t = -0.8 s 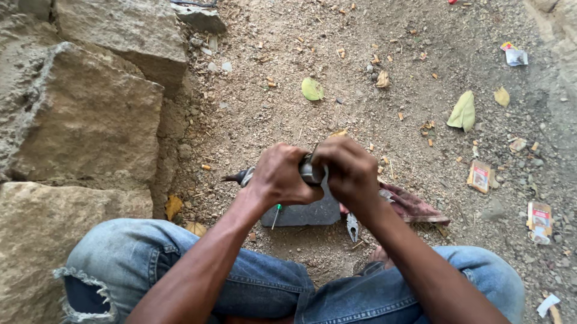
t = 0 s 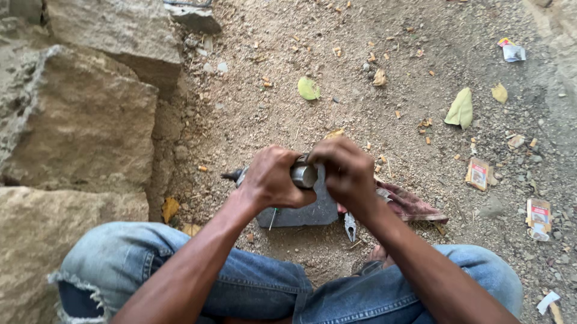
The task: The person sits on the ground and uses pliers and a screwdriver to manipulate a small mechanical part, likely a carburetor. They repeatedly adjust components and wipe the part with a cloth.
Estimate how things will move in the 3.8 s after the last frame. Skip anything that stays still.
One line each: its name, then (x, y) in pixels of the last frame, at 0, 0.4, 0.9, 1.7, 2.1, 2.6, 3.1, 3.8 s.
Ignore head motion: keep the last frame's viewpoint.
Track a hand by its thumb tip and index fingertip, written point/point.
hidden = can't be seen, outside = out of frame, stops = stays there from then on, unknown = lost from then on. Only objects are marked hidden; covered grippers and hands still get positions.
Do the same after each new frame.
metal cylinder part with black push rod: (293, 176) (296, 176) (284, 160) (294, 199) (294, 199) (293, 194) (293, 198) (299, 198)
small dark piece of sandpaper: (314, 162) (350, 149) (341, 145) hidden hidden hidden hidden (313, 150)
left hand: (310, 186)/(298, 176) (311, 192)/(302, 178) (284, 170)/(286, 141) (279, 136)/(296, 163) (281, 135)/(289, 155) (295, 138)/(295, 157) (296, 135)/(296, 153) (294, 138)/(299, 152)
right hand: (316, 159)/(310, 158) (352, 144)/(342, 141) (348, 139)/(341, 138) (308, 164)/(305, 153) (310, 162)/(306, 155) (325, 154)/(311, 159) (322, 146)/(310, 154) (327, 150)/(313, 148)

